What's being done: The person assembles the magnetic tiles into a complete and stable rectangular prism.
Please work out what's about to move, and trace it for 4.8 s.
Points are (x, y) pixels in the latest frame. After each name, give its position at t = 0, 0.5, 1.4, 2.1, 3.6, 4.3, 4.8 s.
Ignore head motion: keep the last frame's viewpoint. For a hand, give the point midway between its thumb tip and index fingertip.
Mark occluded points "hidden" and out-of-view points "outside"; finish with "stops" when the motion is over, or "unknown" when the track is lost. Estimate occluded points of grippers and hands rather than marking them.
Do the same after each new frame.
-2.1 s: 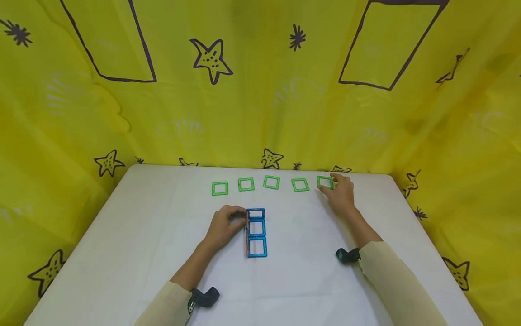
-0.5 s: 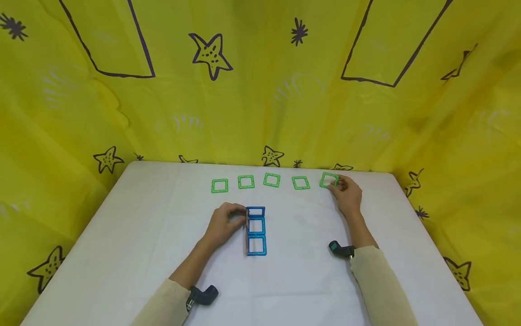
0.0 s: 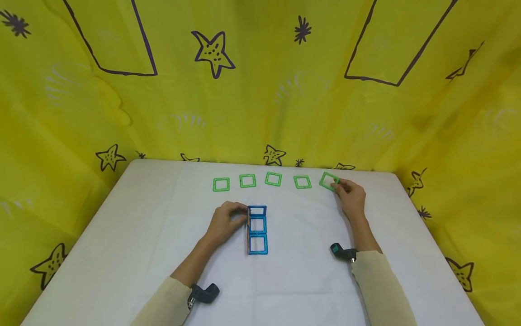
green square magnetic tile: (329, 182) (321, 181) (304, 196) (287, 206) (267, 218) stops
right hand: (340, 182) (328, 186) (307, 207) (288, 216) (269, 229) stops

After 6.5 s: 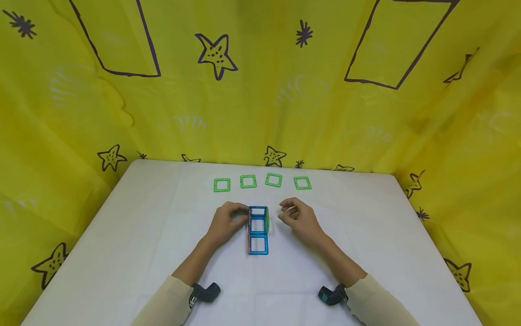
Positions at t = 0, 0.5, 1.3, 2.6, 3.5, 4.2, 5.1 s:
green square magnetic tile: (302, 183) (302, 183) (303, 183) (303, 183) (303, 185) (300, 191) (296, 206)
right hand: (283, 211) (290, 199) (302, 185) (309, 181) (313, 183) (310, 193) (301, 212)

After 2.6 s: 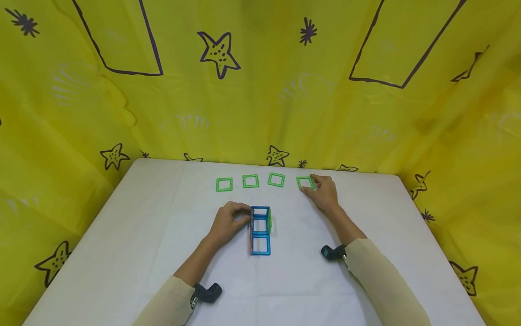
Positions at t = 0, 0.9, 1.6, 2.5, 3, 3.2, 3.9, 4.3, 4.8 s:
green square magnetic tile: (306, 183) (306, 185) (303, 191) (299, 206) (294, 219) (291, 224) (280, 236) (274, 241) (270, 241)
right hand: (312, 181) (316, 183) (313, 193) (304, 212) (298, 229) (295, 235) (284, 249) (276, 253) (274, 252)

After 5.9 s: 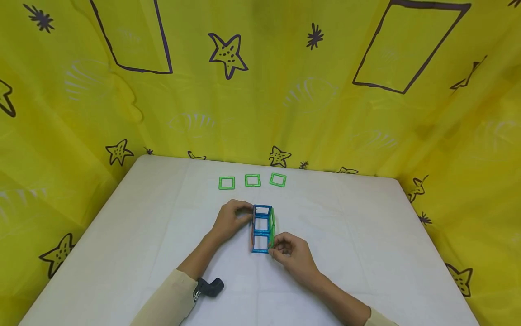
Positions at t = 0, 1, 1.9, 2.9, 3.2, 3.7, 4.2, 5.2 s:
blue and brown magnetic tile structure: (261, 229) (261, 229) (262, 228) (262, 229) (261, 230) (261, 229) (263, 226) (272, 225)
green square magnetic tile: (272, 218) (272, 218) (272, 218) (272, 218) (271, 219) (271, 219) (275, 221) (281, 232)
green square magnetic tile: (271, 238) (271, 239) (270, 238) (270, 240) (270, 240) (271, 240) (267, 240) (262, 232)
left hand: (257, 213) (257, 213) (257, 213) (256, 213) (256, 212) (254, 205) (240, 194) (230, 184)
right hand: (274, 250) (274, 245) (272, 241) (280, 217) (274, 212) (274, 212) (282, 216) (294, 235)

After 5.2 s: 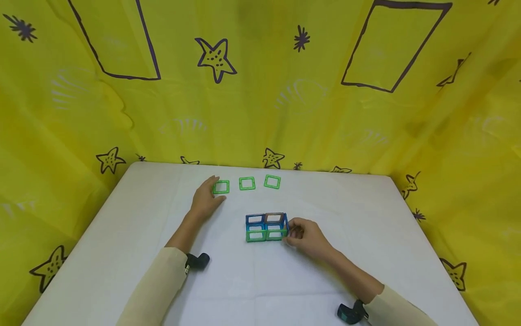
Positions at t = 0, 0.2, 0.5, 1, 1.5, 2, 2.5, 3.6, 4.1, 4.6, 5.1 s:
green square magnetic tile: (221, 187) (221, 187) (222, 189) (222, 194) (220, 196) (221, 196) (230, 203) (240, 216) (243, 218) (245, 220) (247, 221)
left hand: (224, 187) (225, 188) (225, 189) (226, 193) (224, 197) (225, 197) (234, 205) (244, 218) (247, 220) (250, 222) (252, 222)
right hand: (289, 237) (291, 236) (289, 229) (287, 230) (287, 230) (288, 229) stops

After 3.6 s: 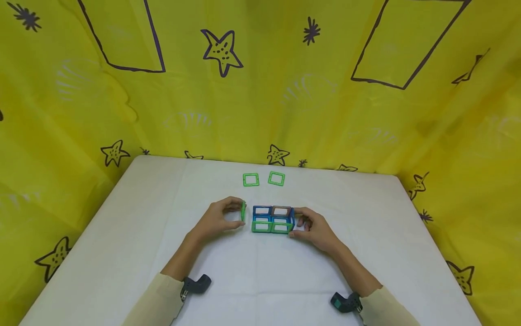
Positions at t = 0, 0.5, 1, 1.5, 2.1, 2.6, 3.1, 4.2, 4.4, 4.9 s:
green square magnetic tile: (243, 213) (246, 215) (249, 217) stops
left hand: (248, 215) (250, 217) (253, 219) (255, 219) (254, 219) (249, 210) (246, 195) (251, 181) stops

